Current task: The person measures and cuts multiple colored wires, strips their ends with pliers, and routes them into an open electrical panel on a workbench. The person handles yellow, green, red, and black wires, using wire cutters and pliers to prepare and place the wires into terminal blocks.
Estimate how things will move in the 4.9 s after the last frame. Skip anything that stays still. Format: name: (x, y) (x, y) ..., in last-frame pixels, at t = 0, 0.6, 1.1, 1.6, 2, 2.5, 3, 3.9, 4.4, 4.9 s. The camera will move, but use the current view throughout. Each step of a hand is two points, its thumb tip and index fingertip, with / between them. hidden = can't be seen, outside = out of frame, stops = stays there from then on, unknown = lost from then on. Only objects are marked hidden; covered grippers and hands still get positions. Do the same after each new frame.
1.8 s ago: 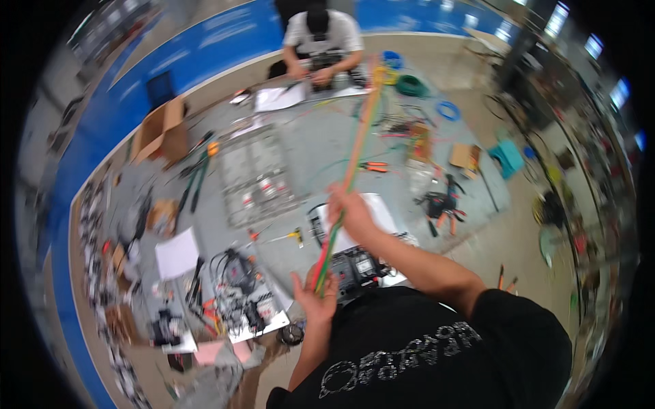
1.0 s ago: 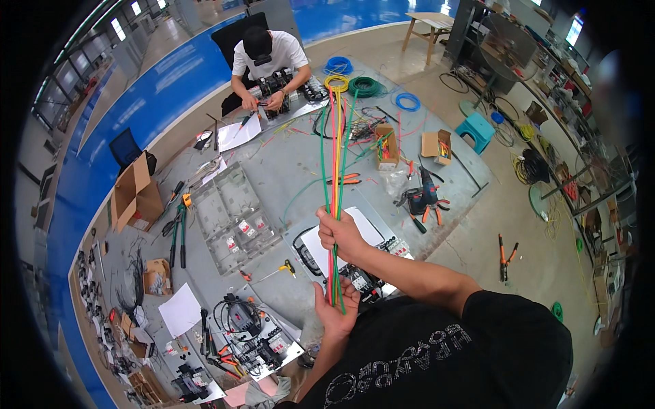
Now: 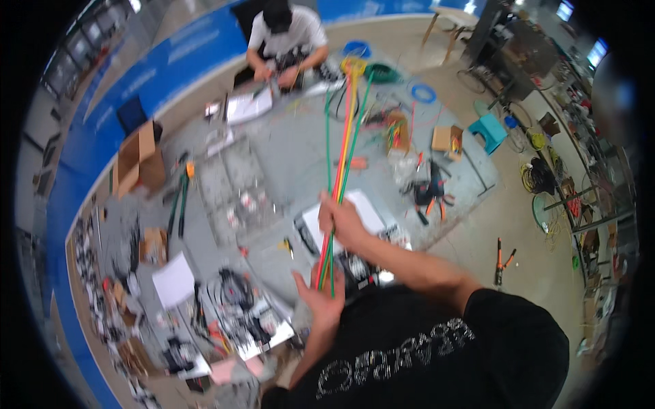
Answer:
bundle of red, green and yellow wires: (341, 184) (362, 196) (399, 187) (392, 188) stops
white paper sheet: (358, 210) (358, 210) (358, 210) (358, 210) (358, 210) (358, 210) (358, 210) (358, 210) (358, 210) (383, 196)
left hand: (291, 271)/(321, 260) (326, 264)/(347, 250) (350, 305)/(351, 301) (366, 356)/(369, 356) (380, 367)/(382, 367) (385, 361)/(390, 362) (373, 357)/(379, 358) (359, 333)/(356, 335) (321, 302)/(314, 300) (337, 261)/(330, 256)
right hand: (325, 190)/(327, 208) (346, 185)/(348, 195) (398, 195)/(405, 193) (442, 285)/(445, 286) (460, 301)/(469, 293) (479, 310)/(483, 305) (463, 304)/(465, 302) (442, 285)/(442, 279) (393, 247)/(393, 226) (384, 185)/(384, 185)

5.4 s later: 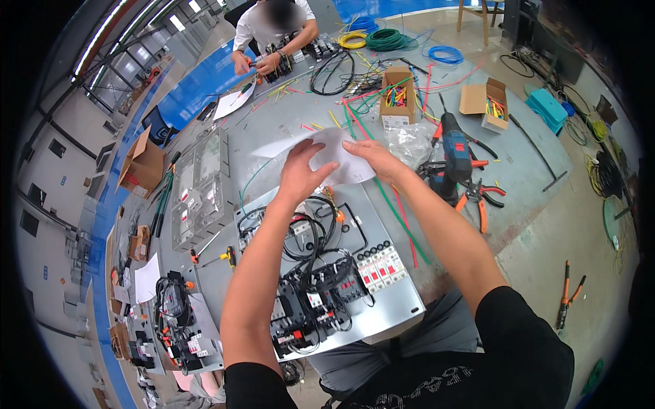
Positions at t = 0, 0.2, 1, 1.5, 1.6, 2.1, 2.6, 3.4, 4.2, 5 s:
white paper sheet: (322, 155) (291, 134) (328, 138) (330, 144) stops
orange and black wire stripper: hidden hidden (339, 102) (328, 146) stops
long yellow wire: hidden hidden hidden hidden hidden (405, 143) (307, 288) (265, 338) (247, 269) (240, 282)
left hand: (332, 165)/(316, 146) (329, 165)/(304, 144) (358, 179)/(348, 161) (292, 234)/(288, 211) (284, 262)/(278, 236) (249, 325)/(244, 312) (315, 350)/(324, 331) (258, 367)/(259, 356) (243, 297)/(247, 299) (239, 314)/(243, 316)
right hand: (347, 140)/(338, 148) (324, 144)/(323, 142) (338, 114)/(346, 112) (390, 152)/(395, 148) (396, 156)/(398, 151) (396, 138)/(402, 134) (299, 298)/(301, 292) (267, 267)/(259, 295) (315, 230)/(315, 188) (215, 144)/(214, 128)

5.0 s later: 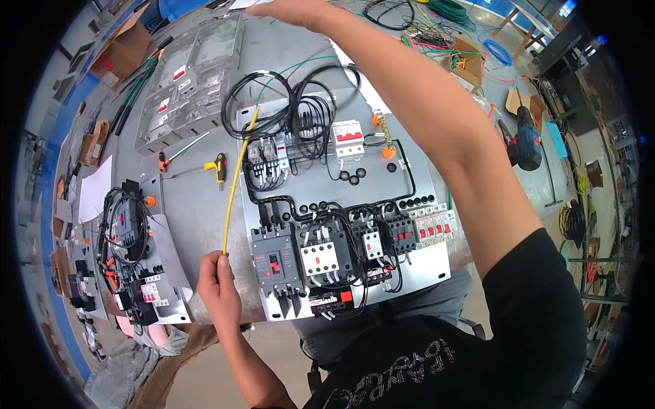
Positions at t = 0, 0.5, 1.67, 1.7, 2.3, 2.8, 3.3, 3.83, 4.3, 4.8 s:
long yellow wire: (229, 210) (207, 237) (282, 208) (282, 207) (287, 200) (285, 201) (283, 202) (279, 205) (274, 210) (284, 202)
coiled black wires: (292, 104) (308, 88) (316, 91) stops
left hand: (223, 257)/(226, 260) (211, 279)/(217, 282) (261, 228)/(259, 223) stops
right hand: (259, 15)/outside (305, 141)/(299, 103) (358, 131)/(351, 125) (359, 131)/(351, 124) (373, 123)/(364, 116) (345, 167)/(337, 156) (346, 161)/(343, 155) (352, 159)/(349, 154) (353, 164)/(348, 160) (345, 189)/(342, 179)

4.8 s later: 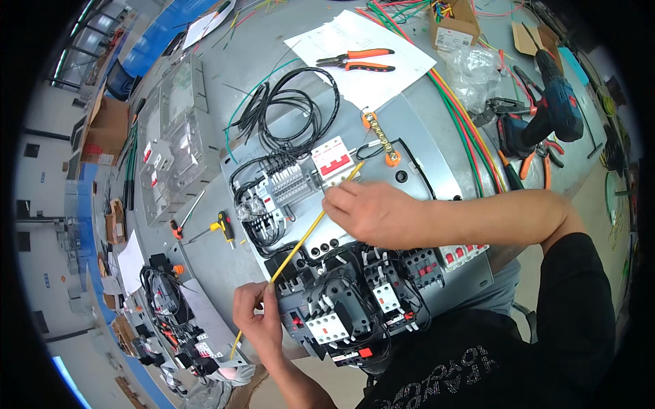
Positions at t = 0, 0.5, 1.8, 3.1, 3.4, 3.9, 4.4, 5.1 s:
long yellow wire: (292, 254) (291, 255) (291, 256) (291, 257) (289, 257) (284, 264) (278, 276) (273, 284)
left hand: (270, 287)/(267, 288) (271, 287)/(267, 288) (272, 287)/(268, 286) (271, 286)/(267, 286) (271, 287)/(268, 287) (272, 286)/(268, 285) (272, 287)/(270, 283) (263, 299)/(262, 293)
right hand: (353, 222)/(347, 213) (363, 178)/(356, 172) (355, 194)/(339, 187) (358, 193)/(354, 189) (360, 208)/(351, 202) (360, 195)/(349, 189) (358, 184)/(347, 180) (359, 181)/(347, 178)

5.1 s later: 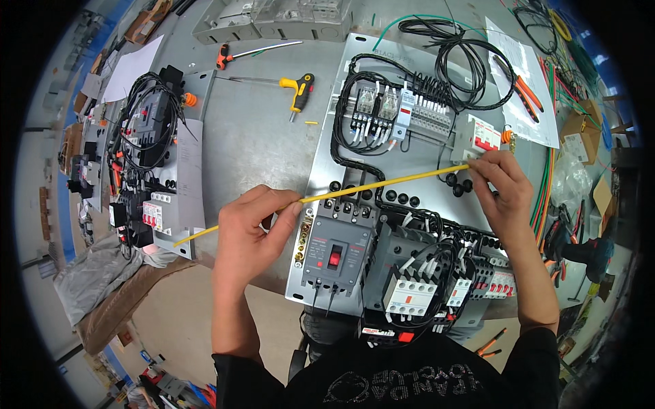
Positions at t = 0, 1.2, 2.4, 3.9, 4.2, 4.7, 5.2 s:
long yellow wire: (322, 197) (311, 197) (306, 198) (361, 169) (460, 189) (536, 217) (541, 266)
orange-handled cable cutters: (551, 270) (551, 270) (551, 270) (551, 270) (551, 270) (551, 270) (543, 250)
left hand: (294, 207)/(297, 199) (280, 209)/(283, 200) (253, 216)/(259, 207) (193, 311)/(193, 295) (265, 320)/(271, 296) (362, 373)/(370, 357) (446, 357)/(452, 345)
right hand: (476, 172)/(475, 162) (478, 171)/(476, 160) (477, 171)/(476, 161) (614, 196)/(619, 181) (568, 261)/(567, 251) (534, 292)/(539, 287) (541, 263)/(544, 265)

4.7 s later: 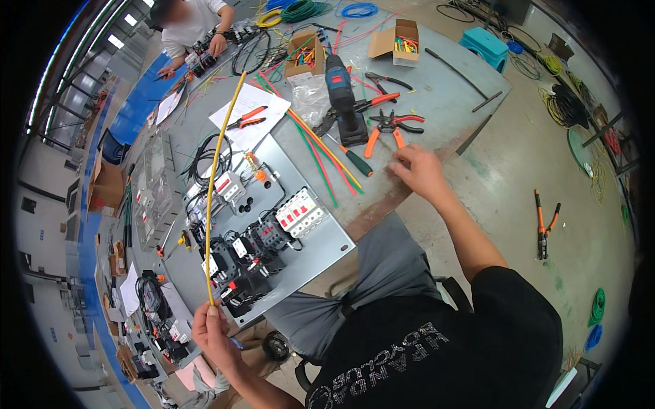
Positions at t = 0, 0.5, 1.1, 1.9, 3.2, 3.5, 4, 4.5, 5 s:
long yellow wire: (210, 194) (260, 186) (260, 187) (258, 192) (239, 190) (250, 197) (285, 190) (302, 188) (308, 195)
orange-handled cable cutters: (385, 135) (383, 137) (379, 168) (401, 144) (376, 145) stops
black-handled cutters: (387, 82) (387, 82) (387, 82) (387, 82) (462, 71) (379, 165) (328, 218) (326, 230) (325, 236)
left hand: (211, 307)/(216, 301) (260, 280)/(268, 272) (262, 253)/(269, 239) (263, 261)/(266, 245) (250, 258)/(255, 243) (254, 256)/(259, 240) (280, 243)/(285, 227) (294, 235)/(294, 221) (299, 241)/(298, 223)
right hand: (393, 166)/(397, 158) (391, 144)/(405, 139) (380, 177)/(377, 157) (406, 152)/(406, 146) (420, 72)/(416, 46) (363, 186)/(365, 182) (330, 236)/(344, 228) (329, 247)/(332, 234) (342, 249)/(321, 234)

